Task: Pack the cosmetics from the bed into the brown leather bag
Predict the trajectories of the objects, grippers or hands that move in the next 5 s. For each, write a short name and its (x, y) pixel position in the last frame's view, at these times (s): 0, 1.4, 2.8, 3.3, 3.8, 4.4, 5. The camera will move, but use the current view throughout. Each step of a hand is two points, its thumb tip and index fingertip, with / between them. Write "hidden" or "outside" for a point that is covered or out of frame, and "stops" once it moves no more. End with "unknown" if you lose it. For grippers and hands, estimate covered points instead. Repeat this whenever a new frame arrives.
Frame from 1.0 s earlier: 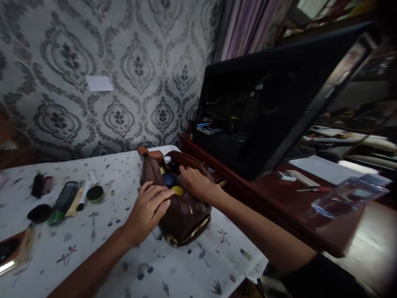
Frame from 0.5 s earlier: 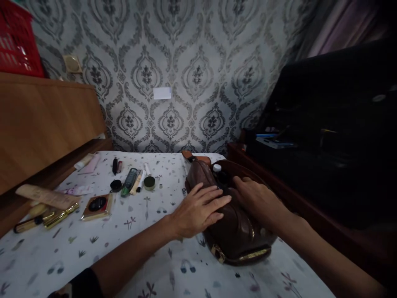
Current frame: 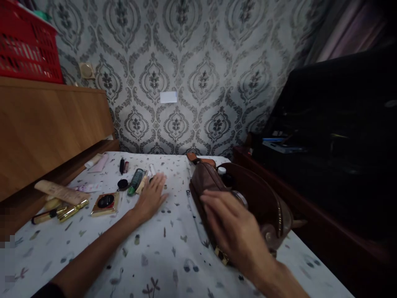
beige cosmetic tube with silver cap: (141, 184) (144, 180) (157, 201) (157, 199) (164, 199) stops
left hand: (167, 193)/(166, 178) (141, 186)/(139, 185) (152, 191)/(149, 199) (152, 190)/(150, 198) (160, 202)/(159, 198) (158, 192)/(151, 205) (158, 199)/(157, 197)
right hand: (208, 207)/(197, 201) (164, 219)/(156, 218) (176, 199)/(174, 204) (173, 204)/(173, 205) (179, 197)/(180, 205) (176, 203)/(177, 198) (175, 200)/(177, 200)

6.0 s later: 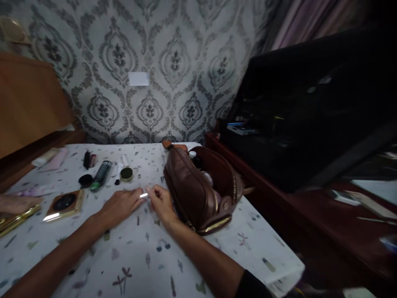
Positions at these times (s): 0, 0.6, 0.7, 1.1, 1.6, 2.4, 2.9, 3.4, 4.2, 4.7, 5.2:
beige cosmetic tube with silver cap: (140, 197) (143, 189) (142, 190) (143, 190) (145, 188) (142, 193) (141, 194) (178, 174) (226, 163) (232, 169) (213, 173)
left hand: (143, 199)/(139, 201) (138, 194)/(132, 199) (138, 195)/(133, 200) (141, 195)/(138, 194) (140, 193)/(138, 191) (140, 195)/(138, 202) (149, 197)/(148, 199) (178, 179)/(168, 189) (213, 169)/(211, 167) (201, 178)/(204, 177) (195, 182)/(202, 181)
right hand: (146, 187)/(153, 199) (159, 178)/(159, 187) (159, 179)/(158, 187) (160, 177)/(160, 186) (161, 177)/(161, 185) (150, 186)/(146, 184) (148, 188)/(143, 187) (198, 160)/(194, 159) (255, 149)/(251, 152) (237, 155)/(242, 159) (212, 165)/(214, 161)

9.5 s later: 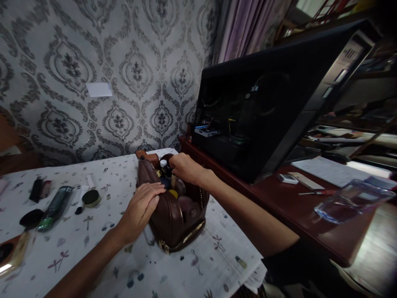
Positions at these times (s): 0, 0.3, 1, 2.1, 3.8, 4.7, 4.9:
black cosmetic tube with silver cap: (36, 190) (36, 190) (36, 190) (36, 190) hidden (23, 203) (23, 203)
right hand: (176, 167)/(172, 169) (173, 169)/(169, 167) (173, 167)/(170, 166) (157, 219)/(150, 227) (103, 242)/(95, 246) (100, 242)/(95, 246) (99, 243)/(95, 247)

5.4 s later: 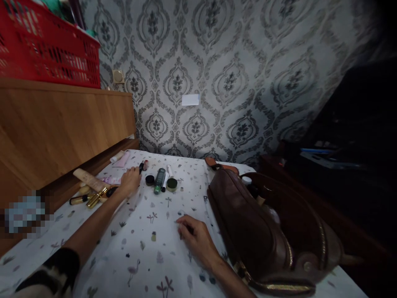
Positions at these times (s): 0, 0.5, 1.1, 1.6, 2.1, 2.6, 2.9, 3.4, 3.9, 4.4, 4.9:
black cosmetic tube with silver cap: (140, 168) (142, 172) (138, 192) (140, 198) (143, 230) (166, 238) (185, 218) stops
left hand: (140, 176)/(139, 173) (143, 180)/(141, 176) (137, 202)/(133, 198) (143, 203)/(139, 196) (144, 239)/(142, 216) (162, 240)/(165, 238) (183, 221)/(185, 214) (181, 222)/(177, 223) stops
right hand: (180, 226)/(175, 226) (180, 226)/(175, 228) (180, 229)/(175, 231) (180, 229)/(176, 232) (179, 229)/(176, 232) (180, 226)/(178, 237) (193, 212)/(191, 216) (198, 209)/(200, 219) (202, 207)/(200, 214) stops

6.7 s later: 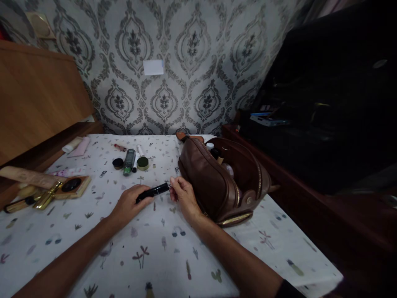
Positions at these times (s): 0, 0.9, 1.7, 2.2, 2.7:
black cosmetic tube with silver cap: (155, 191) (151, 185) (226, 165) (259, 162) (253, 163)
left hand: (154, 196)/(153, 192) (140, 187)/(143, 182) (209, 173)/(208, 166) (224, 170)/(222, 152) (213, 176)/(221, 174)
right hand: (170, 177)/(173, 189) (170, 180)/(169, 180) (271, 155)/(262, 147) (320, 151)/(309, 145) (264, 156)/(257, 151)

